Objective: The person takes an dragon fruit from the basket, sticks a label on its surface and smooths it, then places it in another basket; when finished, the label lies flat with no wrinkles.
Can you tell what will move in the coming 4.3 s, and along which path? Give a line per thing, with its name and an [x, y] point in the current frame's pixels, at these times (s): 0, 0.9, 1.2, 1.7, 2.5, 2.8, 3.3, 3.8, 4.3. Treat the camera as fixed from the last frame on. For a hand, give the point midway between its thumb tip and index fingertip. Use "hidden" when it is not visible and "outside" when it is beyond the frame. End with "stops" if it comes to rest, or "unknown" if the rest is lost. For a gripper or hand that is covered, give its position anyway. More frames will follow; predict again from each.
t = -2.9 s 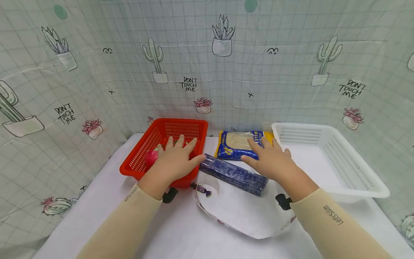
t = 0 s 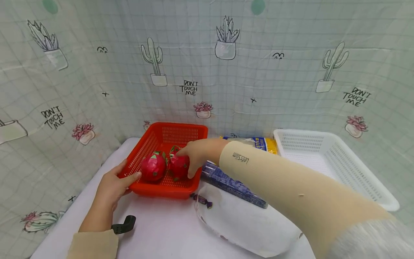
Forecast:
red dragon fruit with green tips: [179, 165] [175, 165] [176, 164] [175, 165] [176, 171] [175, 168] [184, 152] [206, 163] [237, 185]
right hand: [184, 166] [178, 171] [176, 165] [175, 165] [176, 177] [175, 172] [187, 159] [209, 179] [238, 201]

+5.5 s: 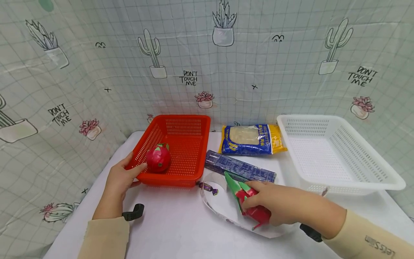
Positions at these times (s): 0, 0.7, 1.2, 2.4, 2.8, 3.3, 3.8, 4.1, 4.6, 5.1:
red dragon fruit with green tips: [253, 206] [253, 204] [252, 203] [267, 205] stops
long white strip of fruit labels: [259, 233] [259, 233] [259, 233] [259, 233] [259, 233] [302, 225] [300, 221] [292, 229] [275, 213] [271, 225]
white and red label sticker: hidden hidden hidden hidden hidden hidden hidden hidden [280, 197] [283, 177]
left hand: [142, 156] [142, 156] [142, 156] [204, 156] [286, 218] [300, 231] [294, 238] [294, 228] [279, 216] [276, 227]
right hand: [257, 220] [258, 215] [257, 215] [283, 171] [310, 172] [314, 180] [321, 181] [328, 182] [303, 180] [286, 171]

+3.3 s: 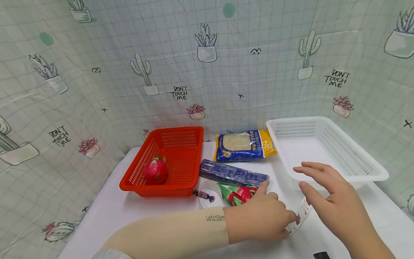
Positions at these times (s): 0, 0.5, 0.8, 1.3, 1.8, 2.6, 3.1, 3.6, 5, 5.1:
long white strip of fruit labels: [296, 222] [294, 219] [286, 227] [266, 210] [263, 223] [251, 245] [252, 247] [258, 242] [268, 241] [266, 240]
white and red label sticker: hidden hidden hidden [267, 194] [270, 175] [271, 182] [268, 190] [266, 195] [275, 184] [277, 183]
left hand: [293, 228] [289, 235] [287, 225] [267, 212] [265, 223] [256, 200] [259, 181] [259, 182] [266, 223] [264, 217]
right hand: [297, 175] [304, 176] [310, 176] [290, 177] [273, 170] [273, 166] [266, 175] [264, 182] [286, 179] [287, 178]

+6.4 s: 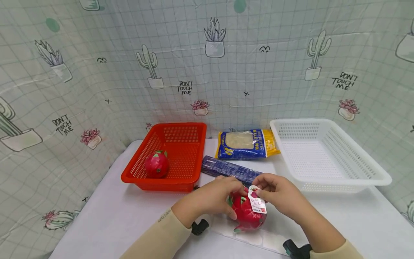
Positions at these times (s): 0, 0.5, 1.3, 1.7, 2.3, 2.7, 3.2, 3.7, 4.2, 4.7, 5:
red dragon fruit with green tips: [248, 211] [247, 210] [248, 211] [247, 211] [249, 212] [248, 213] [245, 209] [257, 213] [310, 207] [336, 186] [336, 181]
white and red label sticker: [257, 200] [255, 201] [255, 203] [255, 203] [254, 201] [254, 201] [256, 205] [269, 210] [324, 212] [350, 198] [350, 189]
left hand: [242, 206] [241, 207] [240, 207] [240, 207] [240, 206] [240, 206] [242, 205] [242, 199] [254, 186] [277, 163] [293, 156]
right hand: [254, 188] [251, 193] [247, 189] [248, 193] [249, 199] [248, 200] [242, 205] [254, 209] [299, 200] [323, 178] [325, 172]

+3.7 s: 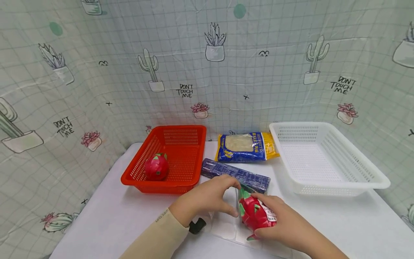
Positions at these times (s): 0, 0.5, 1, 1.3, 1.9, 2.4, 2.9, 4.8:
red dragon fruit with green tips: [256, 214] [305, 206] [326, 184] [327, 178] [330, 178] [338, 168] [343, 153] [333, 172]
white and red label sticker: [268, 212] [324, 214] [350, 201] [350, 192] [353, 191] [360, 178] [358, 150] hidden
left hand: [241, 201] [254, 188] [276, 166] [292, 159] [295, 163] [302, 163] [297, 165] [297, 164]
right hand: [253, 211] [299, 202] [322, 181] [323, 175] [325, 174] [333, 164] [339, 150] [331, 171]

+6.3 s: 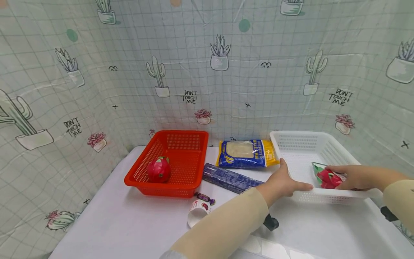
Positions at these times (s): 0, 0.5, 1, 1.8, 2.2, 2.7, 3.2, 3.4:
left hand: [296, 171] [284, 175] [184, 151] [141, 165] [144, 167] stops
right hand: [328, 178] [330, 173] [300, 177] [258, 222] [244, 207] [188, 166] [158, 152] [156, 162]

